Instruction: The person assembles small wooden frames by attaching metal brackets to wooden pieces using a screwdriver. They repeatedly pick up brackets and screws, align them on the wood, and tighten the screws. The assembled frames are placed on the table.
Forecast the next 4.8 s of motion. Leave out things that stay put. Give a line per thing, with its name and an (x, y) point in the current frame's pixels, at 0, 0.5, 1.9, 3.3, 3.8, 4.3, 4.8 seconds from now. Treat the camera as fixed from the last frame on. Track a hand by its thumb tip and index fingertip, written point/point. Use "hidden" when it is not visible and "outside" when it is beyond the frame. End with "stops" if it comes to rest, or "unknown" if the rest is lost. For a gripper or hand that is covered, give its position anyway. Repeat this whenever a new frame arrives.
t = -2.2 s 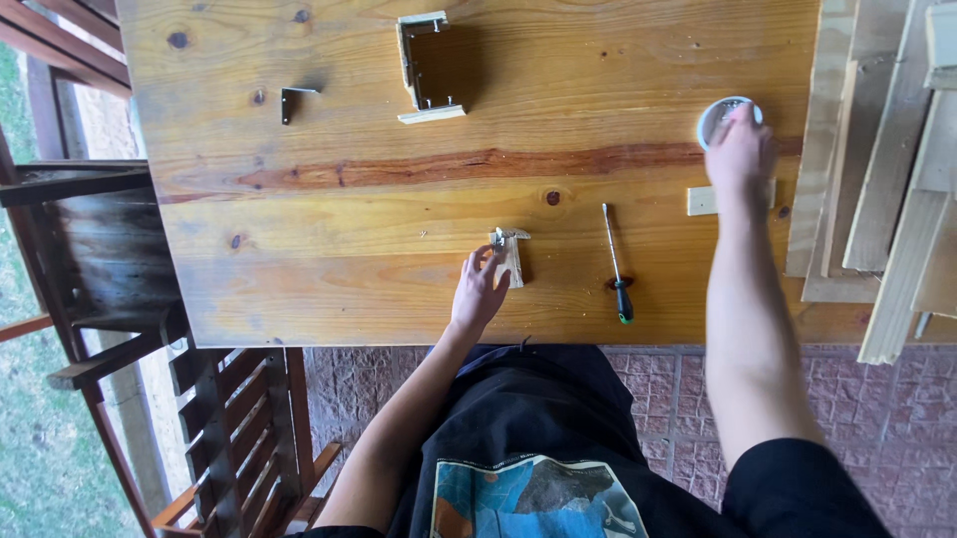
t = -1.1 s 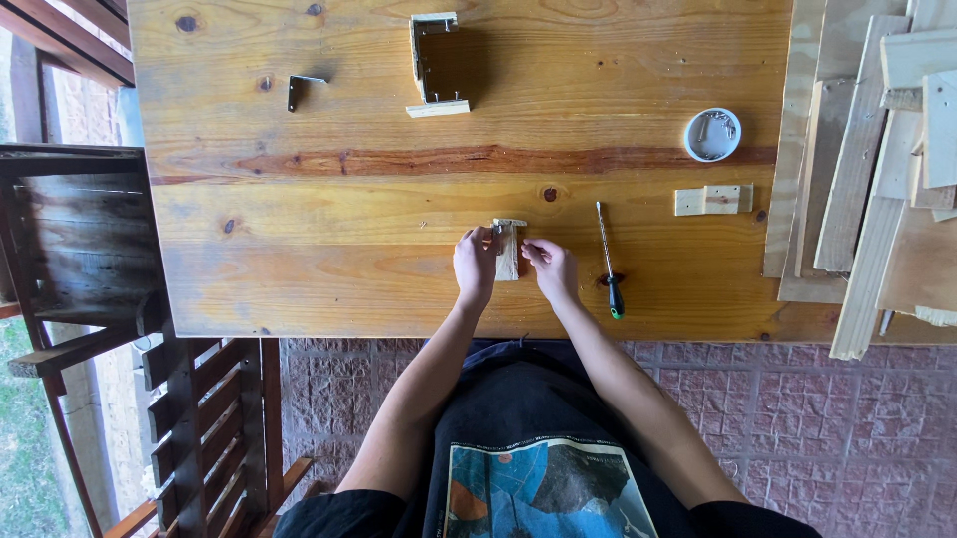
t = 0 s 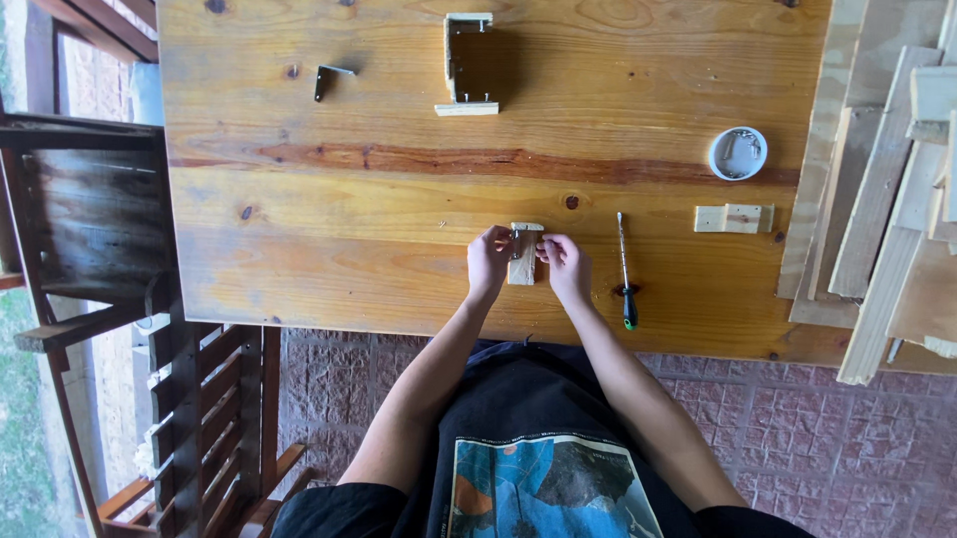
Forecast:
small metal screw: (538, 239) (523, 239) stops
right hand: (547, 241)/(542, 237) (528, 240)/(527, 234) (520, 236)/(524, 236) stops

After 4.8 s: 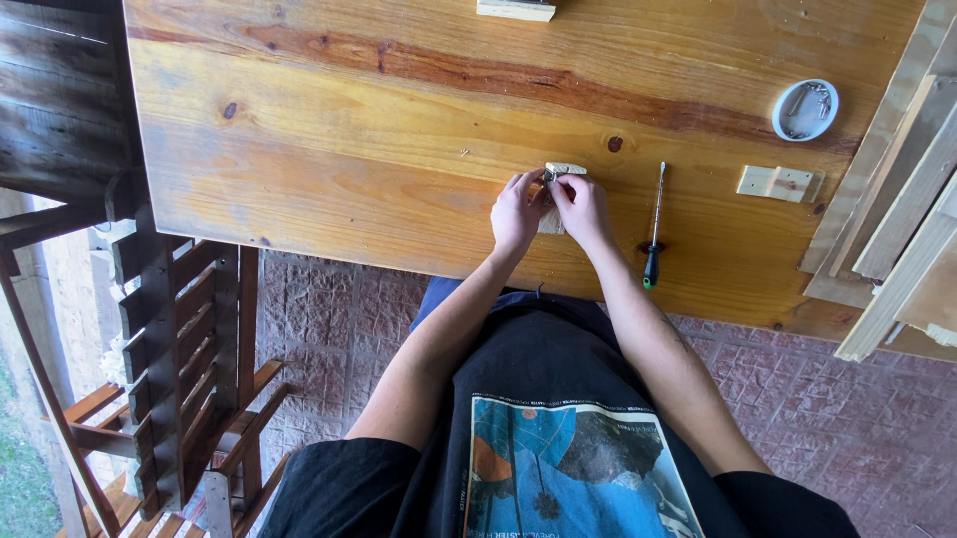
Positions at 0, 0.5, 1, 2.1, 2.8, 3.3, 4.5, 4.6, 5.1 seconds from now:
screwdriver with black and green handle: (656, 227) (656, 227) (656, 227) (612, 227) (609, 226) (609, 225) (587, 205) (578, 198) (565, 193)
right hand: (549, 180)/(551, 186) (555, 180)/(553, 183) (548, 181)/(552, 184) (617, 240)/(614, 229) (613, 238)/(612, 229) (616, 237)/(614, 227) (601, 216)/(601, 213) (600, 208)/(600, 209) (592, 198)/(594, 196)

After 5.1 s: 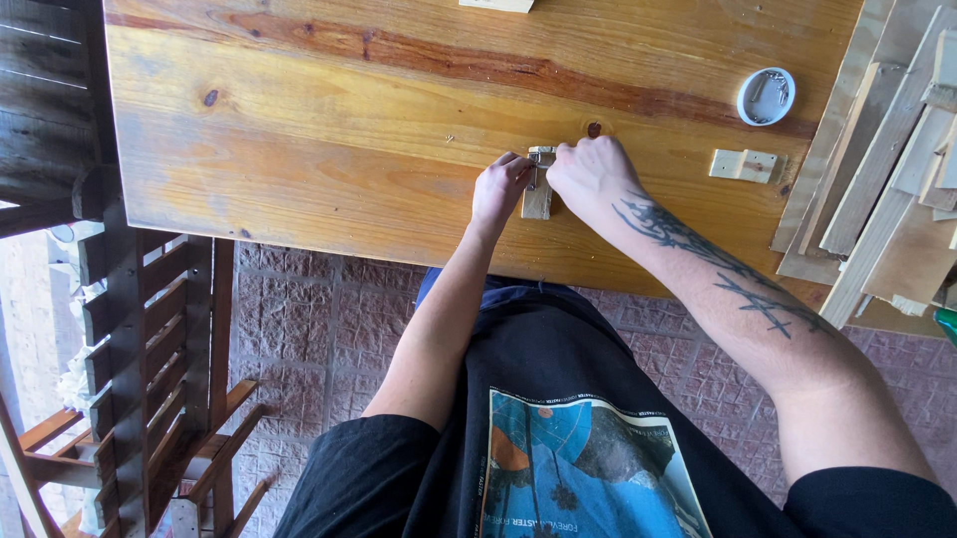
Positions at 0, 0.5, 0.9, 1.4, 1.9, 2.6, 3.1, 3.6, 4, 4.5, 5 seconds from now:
right hand: (573, 173)/(574, 172) (562, 168)/(564, 178) (561, 163)/(566, 169) (559, 162)/(567, 163) (563, 163)/(558, 164) (553, 172)/(556, 168) (548, 169)/(555, 158) (556, 173)/(570, 175) (556, 178)/(568, 174) (569, 173)/(585, 171) (571, 174)/(580, 168)

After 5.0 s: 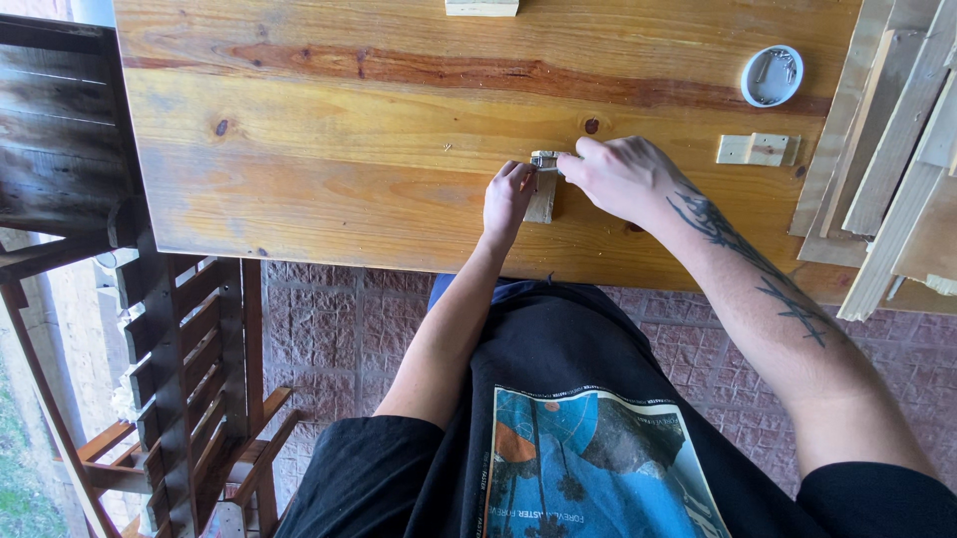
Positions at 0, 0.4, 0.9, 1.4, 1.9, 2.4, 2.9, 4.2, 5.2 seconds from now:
L-shaped wooden corner piece with bracket: (541, 187) (544, 185) (542, 183) (526, 207) (520, 198) (523, 197) (514, 170) outside outside
screwdriver with black and green handle: (558, 169) (566, 175) (586, 184) (619, 209) (606, 229) stops
left hand: (535, 174)/(536, 170) (533, 174)/(535, 169) (534, 175)/(534, 170) (514, 204)/(510, 203) (517, 207)/(514, 203) (511, 223)/(518, 192) (519, 187)/(503, 161) outside outside
right hand: (567, 174)/(576, 167) (567, 182)/(590, 177) (593, 181)/(626, 198) (624, 235)/(647, 218) (526, 215)/(533, 210) (532, 219)/(537, 212) (518, 203)/(517, 186) outside outside

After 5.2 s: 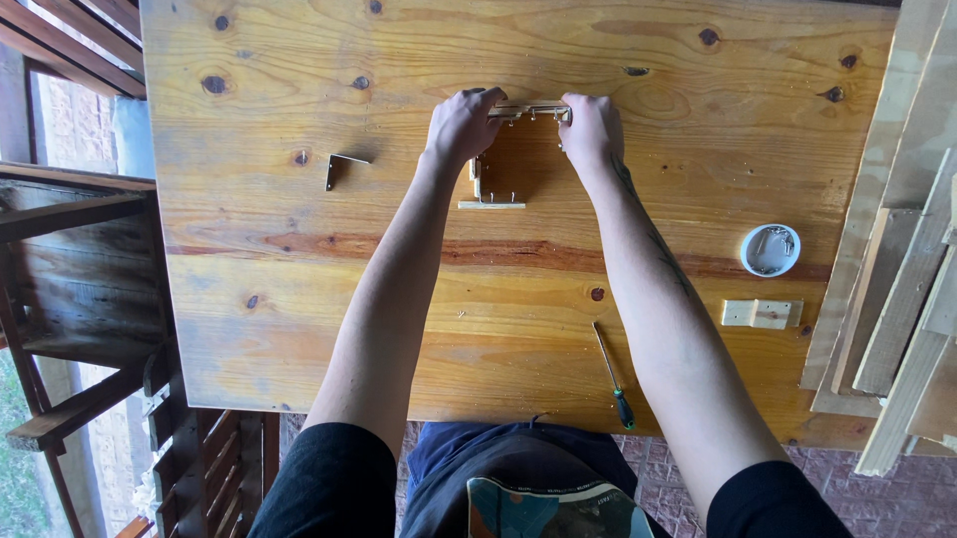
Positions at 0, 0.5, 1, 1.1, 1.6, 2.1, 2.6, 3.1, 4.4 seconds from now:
small wooden block: (772, 314) (772, 314) (772, 314) (772, 314) (772, 314) (775, 335) (671, 374) (556, 363) (563, 364)
metal L-bracket: (336, 161) (336, 161) (336, 161) (336, 161) (336, 161) (336, 161) (336, 161) (336, 161) (390, 215)
left hand: (494, 120)/(499, 99) (501, 119)/(496, 101) (493, 134)/(487, 87) (478, 141)/(468, 98) (531, 371)/(554, 358) (708, 376)/(726, 369) (631, 406)/(644, 360) (554, 375)/(555, 344) (377, 243)/(381, 247)
right hand: (569, 121)/(560, 102) (560, 123)/(562, 104) (547, 147)/(592, 102) (565, 150)/(608, 119) (676, 349)/(687, 340) (778, 359)/(792, 322) (671, 390)/(683, 368) (564, 377)/(564, 350) (519, 374)/(515, 360)

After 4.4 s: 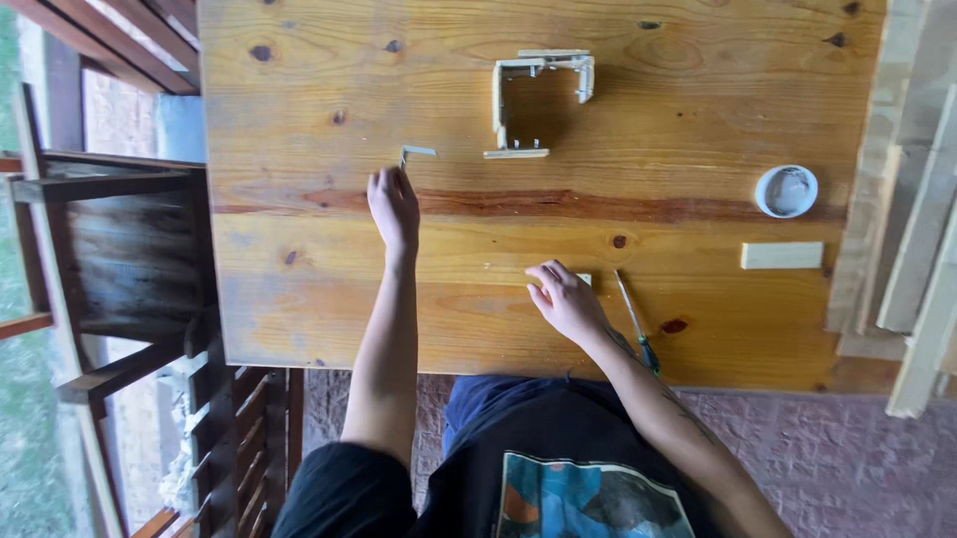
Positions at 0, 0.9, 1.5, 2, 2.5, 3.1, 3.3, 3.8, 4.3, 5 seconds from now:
small wooden block: (580, 281) (580, 281) (563, 288) (561, 288) (562, 287) (563, 286) stops
metal L-bracket: (408, 152) (568, 282) (557, 275) stops
left hand: (398, 174)/(402, 178) (554, 293)/(553, 287) (557, 288)/(553, 258) (557, 291)/(554, 257) (559, 289)/(556, 258) (558, 289)/(557, 258) (559, 289)/(556, 257) (558, 289)/(549, 254) (531, 311)/(520, 284) (523, 337)/(517, 314)
right hand: (533, 286)/(528, 274) (583, 289)/(582, 281) (577, 277)/(572, 266) (574, 280)/(572, 270) (575, 279)/(574, 271) (577, 279)/(576, 271) (576, 278)/(575, 270) (577, 280)/(576, 269) (665, 261)/(664, 263) (799, 173)/(790, 172)

